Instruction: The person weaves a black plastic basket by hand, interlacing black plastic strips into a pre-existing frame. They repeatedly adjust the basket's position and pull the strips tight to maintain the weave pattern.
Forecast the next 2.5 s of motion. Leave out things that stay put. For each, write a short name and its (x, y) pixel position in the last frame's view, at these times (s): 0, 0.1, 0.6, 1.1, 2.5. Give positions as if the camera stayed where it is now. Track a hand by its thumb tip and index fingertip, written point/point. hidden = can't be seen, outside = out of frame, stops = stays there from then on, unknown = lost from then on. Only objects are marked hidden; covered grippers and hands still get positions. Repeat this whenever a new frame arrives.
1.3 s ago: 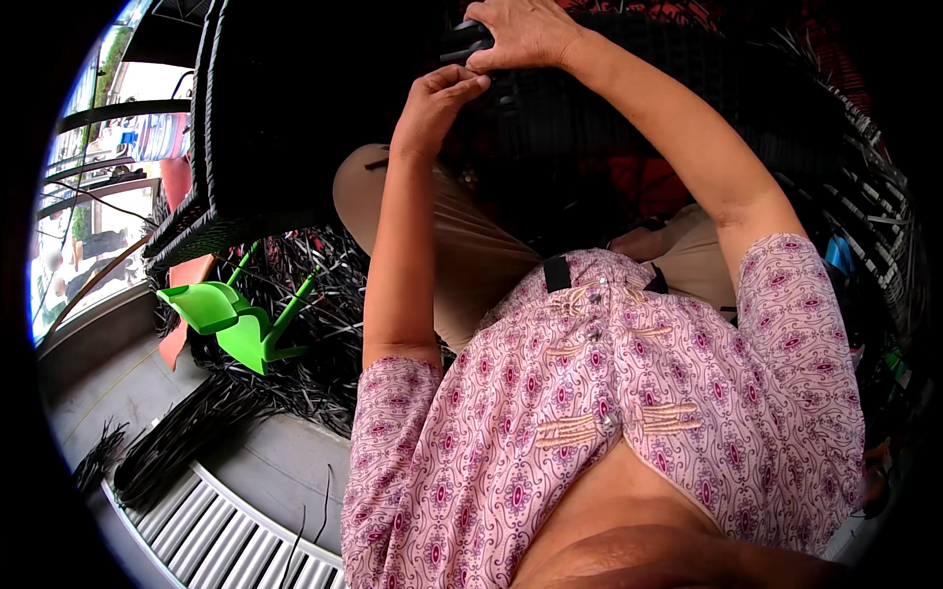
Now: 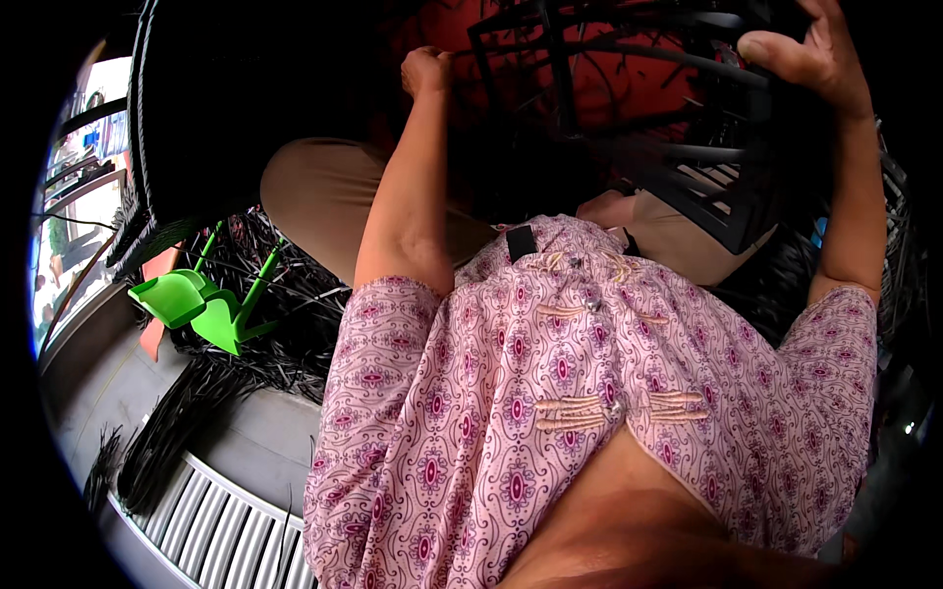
black woven plastic basket: (648, 110) (649, 126) (656, 116) (625, 37) (690, 85)
left hand: (456, 55)/(447, 57) (469, 66)/(461, 68) (446, 53)/(437, 43) (377, 22)/(359, 16) (738, 48)/(704, 30)
right hand: (730, 54)/outside (745, 75)/outside (701, 20)/outside outside (714, 132)/(671, 111)

